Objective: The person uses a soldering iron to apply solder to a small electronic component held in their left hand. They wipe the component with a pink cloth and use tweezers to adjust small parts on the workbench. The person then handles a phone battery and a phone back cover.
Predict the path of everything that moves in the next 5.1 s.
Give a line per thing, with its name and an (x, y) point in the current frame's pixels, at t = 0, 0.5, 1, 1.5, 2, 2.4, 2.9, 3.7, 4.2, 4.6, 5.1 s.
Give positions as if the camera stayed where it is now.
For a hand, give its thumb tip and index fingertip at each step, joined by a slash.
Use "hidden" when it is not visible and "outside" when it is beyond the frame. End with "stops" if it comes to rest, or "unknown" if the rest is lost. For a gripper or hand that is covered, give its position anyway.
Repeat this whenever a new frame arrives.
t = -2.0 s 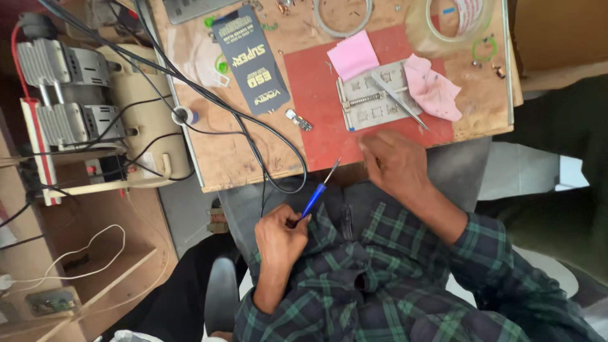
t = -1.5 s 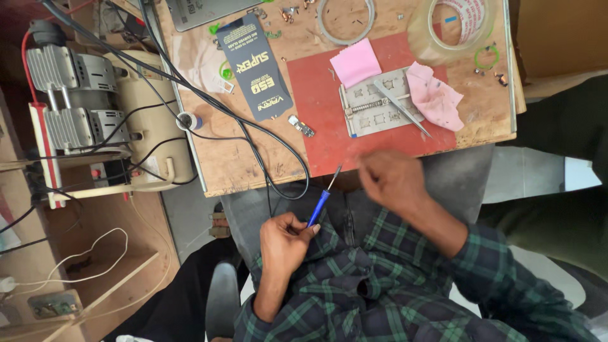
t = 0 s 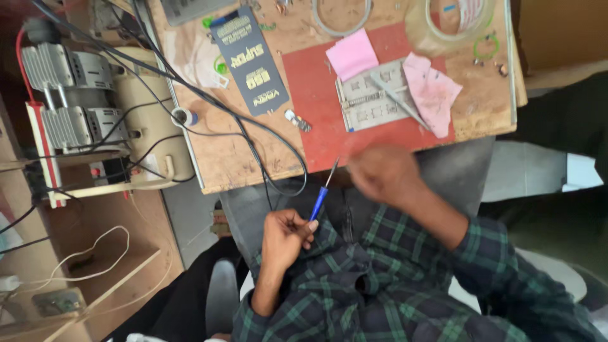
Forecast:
blue soldering iron: (321, 196) (324, 197) (320, 192) (322, 195) (320, 194) (321, 194) (319, 183) (371, 176) (399, 148) (377, 149) (364, 149)
small circuit board: (298, 121) (298, 121) (298, 121) (298, 121) (298, 121) (298, 121) (298, 121) (298, 121) (300, 130) (308, 126) (311, 128)
small metal blade: hidden hidden hidden (349, 159) (349, 160) (349, 161) (382, 141) (449, 101) stops
left hand: (316, 223)/(307, 232) (317, 222)/(306, 232) (312, 219)/(306, 229) (311, 219)/(307, 229) (309, 219)/(307, 229) (310, 219)/(308, 229) (310, 215)/(307, 224) (282, 135)/(279, 127) (285, 125)/(279, 119) (295, 125)/(288, 124) (294, 126)/(288, 127)
right hand: (354, 163)/(359, 160) (355, 161)/(357, 157) (355, 160)/(354, 152) (352, 162)/(353, 158) (355, 164)/(363, 166) (357, 164)/(367, 170) (465, 99)/(463, 86) (354, 177)/(359, 166) (410, 154)/(398, 140) (369, 145)/(374, 140) (355, 148)/(360, 143)

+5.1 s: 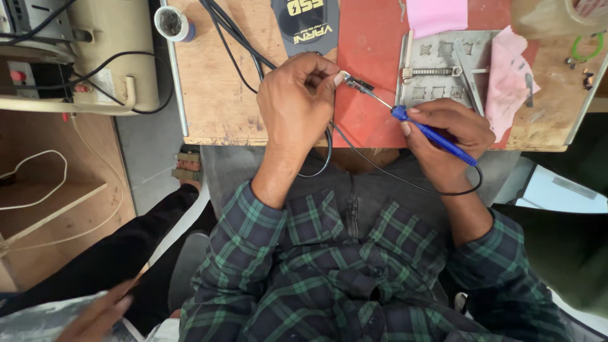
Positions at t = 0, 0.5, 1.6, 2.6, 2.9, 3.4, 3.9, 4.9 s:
right hand: (404, 120)/(413, 116) (405, 119)/(415, 117) (406, 120)/(414, 118) (401, 126)/(408, 120) (400, 128)/(405, 124) (412, 121)/(427, 112) (406, 121)/(414, 113) (404, 124)/(409, 117)

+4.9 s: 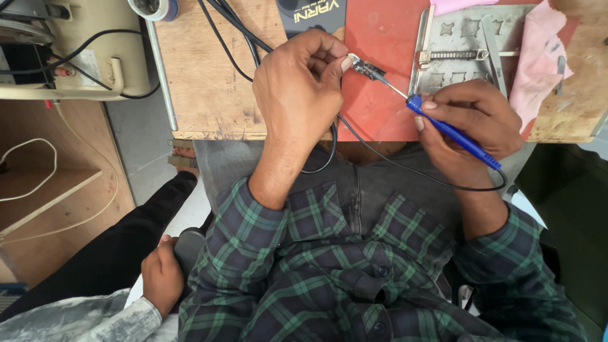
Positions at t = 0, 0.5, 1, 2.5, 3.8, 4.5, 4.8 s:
blue soldering iron: (432, 116) (485, 118) (443, 109) (436, 109) (442, 109) (437, 111) (435, 111)
right hand: (418, 112)/(426, 104) (481, 112)/(488, 107) (431, 105)/(443, 99) (421, 103)/(431, 101) (429, 102)/(439, 98) (423, 105)/(431, 101) (421, 105)/(429, 101)

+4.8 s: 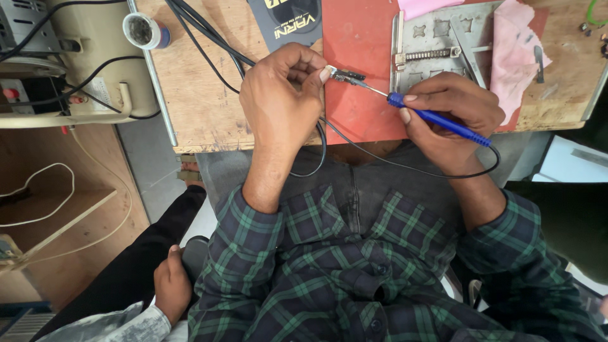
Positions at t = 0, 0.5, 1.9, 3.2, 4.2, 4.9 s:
blue soldering iron: (417, 110) (416, 111) (418, 112) (417, 114) (481, 83) outside
small circuit board: (346, 76) (346, 76) (347, 77) (347, 78) (564, 154) (584, 262)
left hand: (327, 69)/(318, 69) (326, 69)/(317, 69) (327, 69)/(318, 69) (327, 72)/(318, 72) (433, 149)/(444, 124) (514, 266)/(542, 253)
right hand: (403, 106)/(410, 101) (402, 106)/(410, 105) (403, 109)/(411, 107) (402, 109)/(409, 108) (482, 79)/(493, 58) (585, 253)/outside

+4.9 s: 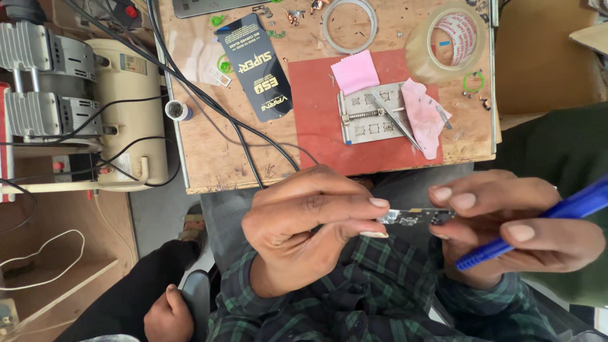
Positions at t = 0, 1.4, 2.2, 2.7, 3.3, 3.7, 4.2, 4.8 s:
blue soldering iron: (570, 209) (579, 198) (559, 160) (555, 154) (564, 160) (433, 176) (368, 172) (365, 173)
small circuit board: (415, 217) (425, 207) (421, 194) (420, 194) (402, 183) (324, 133) (319, 148) (319, 147)
left hand: (374, 217)/(374, 201) (387, 204)/(388, 188) (394, 211)/(388, 189) (397, 215)/(395, 194) (354, 178)/(360, 168) (311, 135)/(309, 128) (304, 143)/(303, 137) (304, 143)/(303, 137)
right hand: (442, 227)/(509, 211) (449, 231)/(497, 214) (438, 193)/(493, 177) (434, 190)/(490, 174) (466, 208)/(494, 164) (459, 195)/(429, 165) (360, 172)/(364, 165) (358, 172)/(361, 166)

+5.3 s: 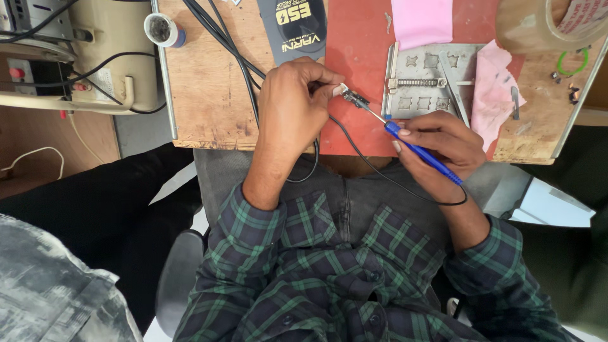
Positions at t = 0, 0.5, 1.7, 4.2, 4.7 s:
blue soldering iron: (406, 140) (406, 140) outside hidden hidden
small circuit board: (354, 96) (354, 97) (566, 270) (310, 100) (314, 105)
left hand: (336, 86)/(335, 79) (337, 87)/(336, 79) (496, 284)/(520, 263) (288, 105)/(286, 96) (290, 110)/(288, 102)
right hand: (396, 139)/(403, 130) (397, 137)/(404, 130) (547, 242)/outside unknown

